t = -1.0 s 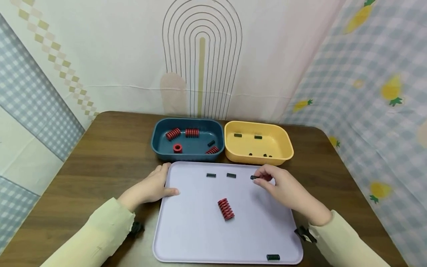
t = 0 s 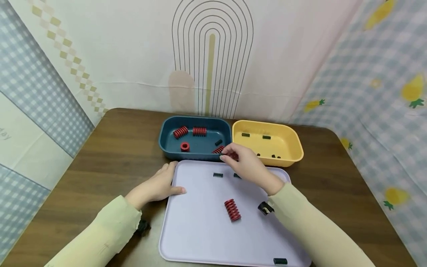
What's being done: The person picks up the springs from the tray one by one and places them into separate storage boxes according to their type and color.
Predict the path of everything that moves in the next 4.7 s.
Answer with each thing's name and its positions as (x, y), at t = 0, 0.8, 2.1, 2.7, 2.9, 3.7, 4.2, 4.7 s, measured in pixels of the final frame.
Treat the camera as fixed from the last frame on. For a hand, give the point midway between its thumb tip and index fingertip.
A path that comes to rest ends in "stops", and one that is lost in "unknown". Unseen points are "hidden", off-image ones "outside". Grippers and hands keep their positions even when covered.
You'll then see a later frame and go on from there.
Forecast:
small dark green spring: (222, 154) hidden (191, 149) stops
right hand: (223, 158) (216, 145) (254, 179) (265, 200) (268, 202) (274, 221) (280, 253) (280, 255)

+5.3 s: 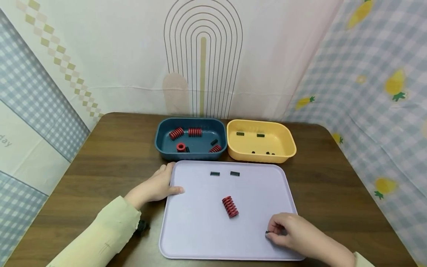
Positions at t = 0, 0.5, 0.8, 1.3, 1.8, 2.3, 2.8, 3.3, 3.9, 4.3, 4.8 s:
small dark green spring: (268, 233) (249, 203) (237, 178) (216, 149) (214, 143) (206, 147) (199, 151) stops
left hand: (181, 174) (181, 174) (181, 175) (181, 175) (181, 174) (180, 174) (181, 174) (182, 174) (181, 176) (203, 176) (215, 175)
right hand: (271, 235) (251, 205) (239, 182) (219, 152) (215, 144) (210, 144) (216, 146) (260, 166) (281, 175) stops

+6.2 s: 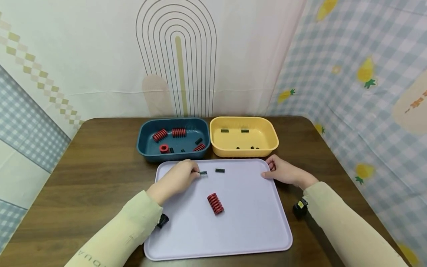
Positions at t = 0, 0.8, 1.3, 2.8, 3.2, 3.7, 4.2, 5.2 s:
small dark green spring: (203, 173) (224, 139) (226, 139) (254, 137) stops
left hand: (201, 175) (221, 144) (221, 144) (218, 167) (217, 170) (215, 172) (215, 173) (218, 172)

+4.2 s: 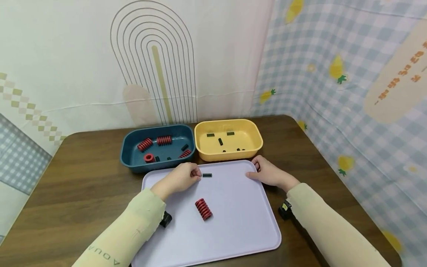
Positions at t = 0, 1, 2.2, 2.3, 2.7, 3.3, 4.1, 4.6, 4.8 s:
small dark green spring: (207, 175) (207, 176) (209, 146) (210, 146) (210, 146) (220, 145) stops
left hand: (201, 177) (205, 176) (207, 149) (207, 148) (207, 149) (209, 164) (204, 202) (209, 206) (207, 208)

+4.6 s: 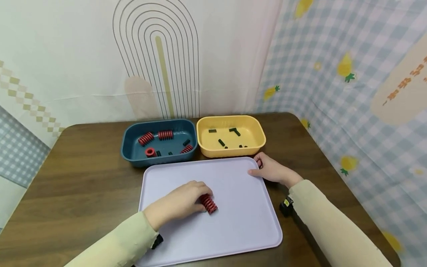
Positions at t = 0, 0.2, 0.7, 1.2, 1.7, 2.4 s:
large red spring: (208, 203) (209, 204) (207, 193) (189, 162) (175, 151) (172, 148)
left hand: (211, 204) (209, 205) (208, 194) (191, 163) (178, 152) (174, 150)

